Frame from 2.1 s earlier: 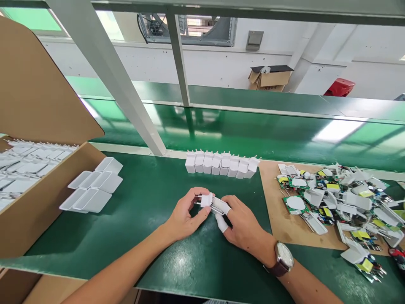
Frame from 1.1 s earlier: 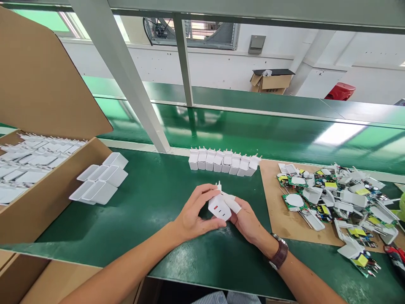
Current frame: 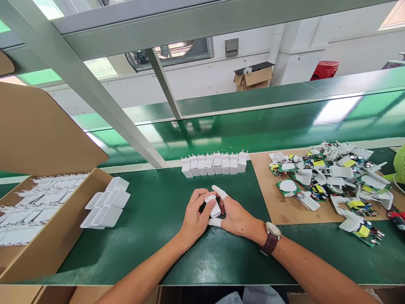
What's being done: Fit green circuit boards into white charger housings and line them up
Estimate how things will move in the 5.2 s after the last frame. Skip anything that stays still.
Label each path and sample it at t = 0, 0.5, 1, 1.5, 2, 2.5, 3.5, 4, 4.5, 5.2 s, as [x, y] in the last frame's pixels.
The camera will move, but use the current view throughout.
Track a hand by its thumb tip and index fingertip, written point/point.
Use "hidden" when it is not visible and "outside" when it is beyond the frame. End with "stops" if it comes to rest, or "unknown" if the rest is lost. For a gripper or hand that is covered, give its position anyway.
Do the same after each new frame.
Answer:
white charger housing: [213, 206] [210, 206] [174, 167] [177, 170] stops
white charger housing: [118, 184] [118, 184] [118, 184] [111, 192] [146, 169] [204, 197] [204, 207] [200, 204] stops
green circuit board with plug: hidden hidden hidden hidden [290, 186] [299, 185] [227, 196] [213, 205] [211, 203] [212, 202]
left hand: [212, 201]/[217, 194] [215, 213]/[213, 193] [182, 174]/[174, 158] [121, 179]/[114, 180] [142, 170]/[141, 168] [210, 205]/[210, 193] [208, 223]/[203, 189] [205, 212]/[200, 188] stops
right hand: [209, 223]/[212, 187] [214, 223]/[213, 187] [215, 219]/[210, 193] [218, 219]/[211, 205] [253, 199]/[247, 188] [294, 188]/[285, 178] [234, 201]/[225, 185] [223, 213]/[211, 198] [223, 210]/[210, 195] [224, 210]/[211, 193]

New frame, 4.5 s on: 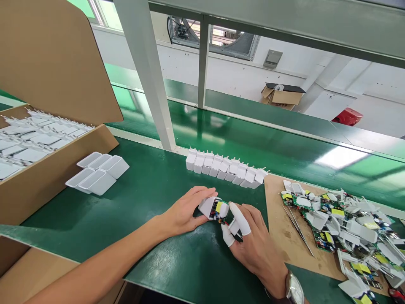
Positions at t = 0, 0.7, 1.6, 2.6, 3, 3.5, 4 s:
white charger housing: [208, 207] [210, 206] [206, 208] [215, 207] [214, 206] [221, 209] [226, 220]
green circuit board with plug: [222, 211] [223, 210] [209, 201] [212, 206] [211, 205] [222, 192] hidden
left hand: [209, 215]/[217, 190] [212, 215]/[218, 189] [206, 209]/[212, 185] [209, 212]/[216, 195] [210, 212]/[213, 193] [217, 225]/[213, 185] [221, 231]/[224, 202]
right hand: [232, 224]/[227, 204] [233, 223]/[230, 202] [217, 223]/[209, 209] [222, 220]/[216, 208] [220, 219]/[215, 207] [223, 213]/[217, 203] [227, 210]/[214, 215]

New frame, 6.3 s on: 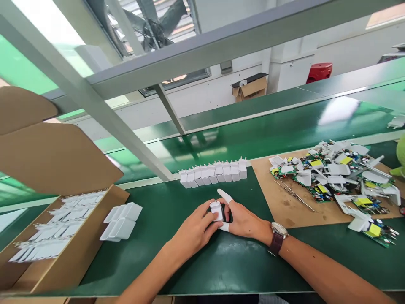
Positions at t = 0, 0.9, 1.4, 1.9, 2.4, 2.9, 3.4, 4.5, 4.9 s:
white charger housing: [216, 212] [167, 198] [176, 183] stops
white charger housing: [108, 231] [108, 231] [108, 231] [120, 232] [143, 224] [156, 202] [210, 201] [208, 208] [208, 207]
green circuit board with plug: hidden hidden hidden hidden hidden hidden hidden [237, 203] [246, 203]
group of empty white housings: [123, 220] [123, 220] [123, 220] [126, 219] [139, 207] [137, 205] stops
left hand: [217, 222]/[216, 220] [171, 203]/[167, 203] [170, 192]/[170, 186] [128, 219]/[120, 219] [147, 224]/[138, 216] [163, 202]/[159, 204] [216, 206]/[210, 207] [215, 216]/[209, 197] [216, 216]/[209, 194]
right hand: [218, 226]/[217, 189] [220, 228]/[214, 199] [222, 225]/[216, 202] [222, 227]/[216, 206] [221, 226]/[215, 208] [222, 225]/[213, 206] [240, 201]/[233, 189] [238, 215]/[228, 194] [255, 210]/[240, 190]

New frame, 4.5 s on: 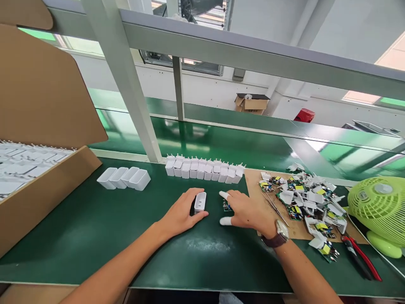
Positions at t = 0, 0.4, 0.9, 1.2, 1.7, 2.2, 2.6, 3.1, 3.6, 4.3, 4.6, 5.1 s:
green circuit board with plug: [228, 204] [237, 206] [236, 206] [217, 192] [209, 201] [209, 200] [210, 200] [212, 201] [211, 201] [205, 209] stops
green circuit board with plug: hidden [265, 163] [265, 163] [265, 163] [265, 163] [265, 163] [265, 163] [265, 163] [265, 163] [265, 163] [226, 154] [279, 180]
left hand: [205, 212]/[204, 191] [206, 212]/[205, 188] [206, 214]/[204, 185] [204, 214]/[201, 182] [201, 206]/[202, 182] [202, 208]/[203, 184] [202, 207]/[203, 184] [205, 208]/[204, 183] [206, 209]/[204, 183] stops
right hand: [226, 215]/[221, 194] [243, 214]/[234, 193] [244, 212]/[236, 194] [225, 202]/[221, 183] [217, 211]/[213, 193] [217, 211]/[212, 191] [218, 210]/[214, 191] [219, 211]/[217, 191] [219, 211]/[216, 191] [249, 163]/[246, 153] [237, 160]/[238, 156] [293, 189]/[280, 180]

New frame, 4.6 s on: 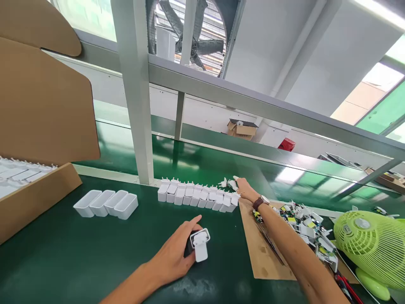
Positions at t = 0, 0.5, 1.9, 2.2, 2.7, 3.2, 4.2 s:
white charger housing: [200, 239] [200, 236] [195, 246] [192, 246] [203, 243] [207, 247] [201, 246]
green circuit board with plug: [201, 247] [201, 243] [198, 241] [196, 239] [215, 219] [211, 224] [206, 242]
green circuit board with plug: [228, 184] [281, 216] hidden hidden hidden hidden hidden
left hand: [194, 248]/[201, 218] [195, 242]/[203, 217] [205, 246]/[202, 214] [200, 241]/[201, 216] [211, 262]/[204, 217] [213, 267]/[205, 222] [207, 243]/[211, 235]
right hand: [233, 186]/[234, 183] [289, 222]/[276, 211] [211, 251]/[203, 240] [210, 250]/[206, 235] [214, 239]/[205, 234] [215, 236]/[205, 240] [206, 258]/[208, 222]

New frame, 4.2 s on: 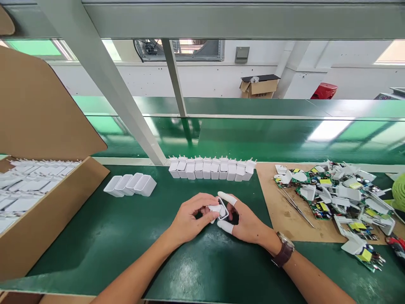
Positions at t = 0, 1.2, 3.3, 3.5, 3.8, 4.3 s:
white charger housing: [219, 211] [168, 171] stops
white charger housing: [146, 186] [208, 220] [225, 217] [214, 205] [212, 201] [214, 200]
green circuit board with plug: hidden hidden hidden [256, 230] [240, 213] [238, 192]
left hand: [216, 212]/[219, 205] [210, 244]/[208, 215] [226, 232]/[223, 223] [216, 220]/[215, 213] [213, 213]/[214, 201] [222, 218]/[214, 190]

